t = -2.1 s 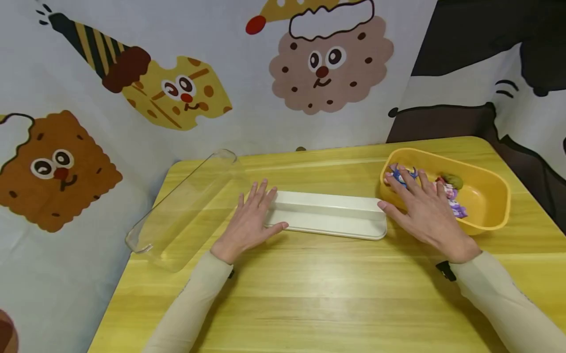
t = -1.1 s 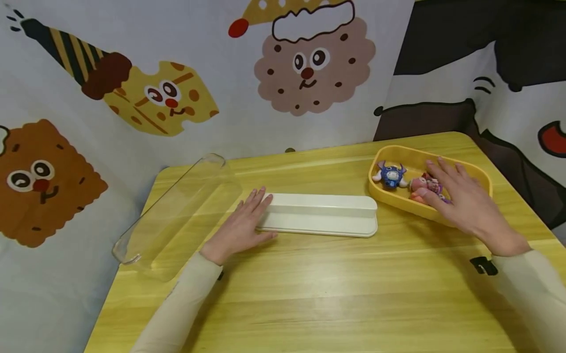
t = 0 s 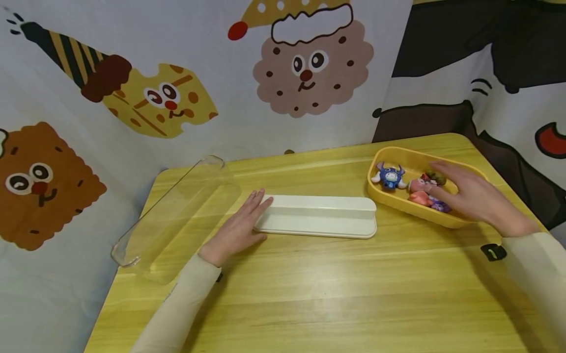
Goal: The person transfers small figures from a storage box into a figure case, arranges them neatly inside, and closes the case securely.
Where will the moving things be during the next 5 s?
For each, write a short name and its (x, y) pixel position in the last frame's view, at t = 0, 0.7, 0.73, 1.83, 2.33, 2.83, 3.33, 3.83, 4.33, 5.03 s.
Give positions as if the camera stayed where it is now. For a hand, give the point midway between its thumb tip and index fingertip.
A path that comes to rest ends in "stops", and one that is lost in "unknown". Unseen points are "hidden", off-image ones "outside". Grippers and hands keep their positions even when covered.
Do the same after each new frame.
pink, yellow and green figure: (421, 199) (421, 199) (421, 199) (421, 199) (421, 199) (421, 199) (417, 191) (416, 193) (417, 193) (417, 188)
right hand: (431, 175) (416, 181) (416, 181) (426, 183) (430, 191) (424, 196) (417, 192) (421, 187) (415, 193) (418, 192)

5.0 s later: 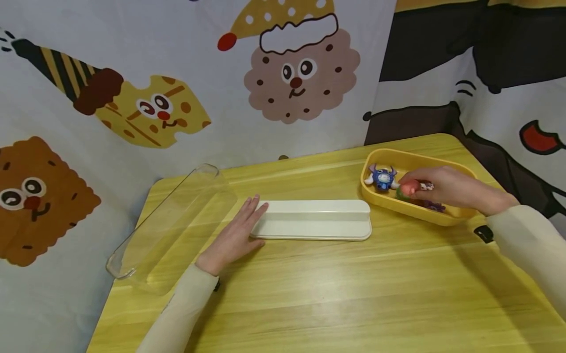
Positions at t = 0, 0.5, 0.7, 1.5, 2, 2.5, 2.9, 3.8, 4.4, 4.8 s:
pink, yellow and green figure: (408, 188) (403, 185) (391, 188) (317, 206) (282, 218) (274, 220) (276, 220) (277, 220) (260, 219) (258, 220)
right hand: (409, 192) (404, 187) (394, 188) (316, 206) (279, 219) (274, 225) (276, 224) (277, 222) (260, 223) (258, 224)

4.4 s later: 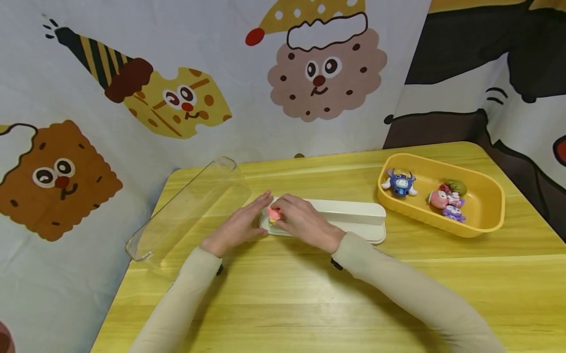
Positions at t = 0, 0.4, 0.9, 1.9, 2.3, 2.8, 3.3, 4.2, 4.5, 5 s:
right hand: (275, 219) (273, 220) (279, 214) (362, 186) (396, 171) (416, 157) (417, 157) (402, 173) (401, 176) (399, 178)

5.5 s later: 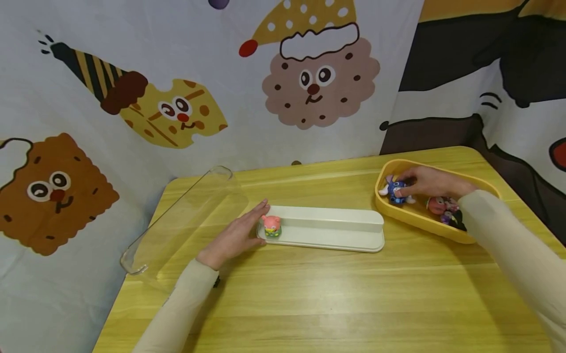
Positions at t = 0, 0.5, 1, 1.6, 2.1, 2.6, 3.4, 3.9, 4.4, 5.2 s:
blue Stitch figure: (397, 191) (402, 177) (395, 172) (370, 181) (332, 205) (309, 218) (298, 227) stops
right hand: (398, 188) (402, 178) (397, 169) (370, 181) (332, 206) (306, 221) (295, 230) (295, 231) (296, 230) (304, 227)

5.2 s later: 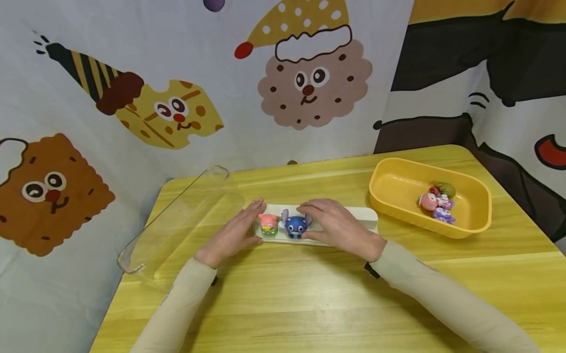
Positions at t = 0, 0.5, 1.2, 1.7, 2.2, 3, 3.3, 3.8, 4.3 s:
right hand: (301, 225) (296, 228) (297, 226) (320, 211) (363, 199) (423, 185) (428, 187) (428, 192) (423, 198)

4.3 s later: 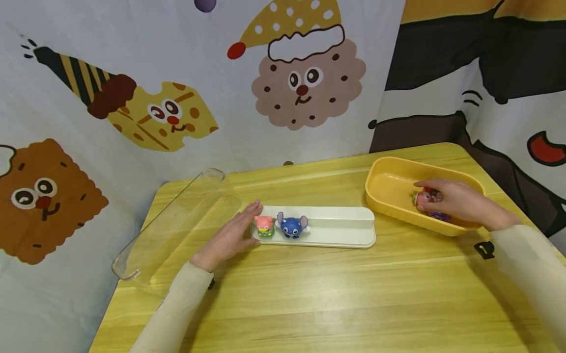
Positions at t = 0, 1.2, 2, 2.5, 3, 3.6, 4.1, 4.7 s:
pink figure with green cap: (424, 200) (418, 201) (416, 202) (420, 190) (411, 193) (386, 206) (363, 218) (349, 229)
right hand: (419, 197) (413, 198) (415, 203) (418, 192) (409, 193) (380, 210) (362, 220) (346, 235)

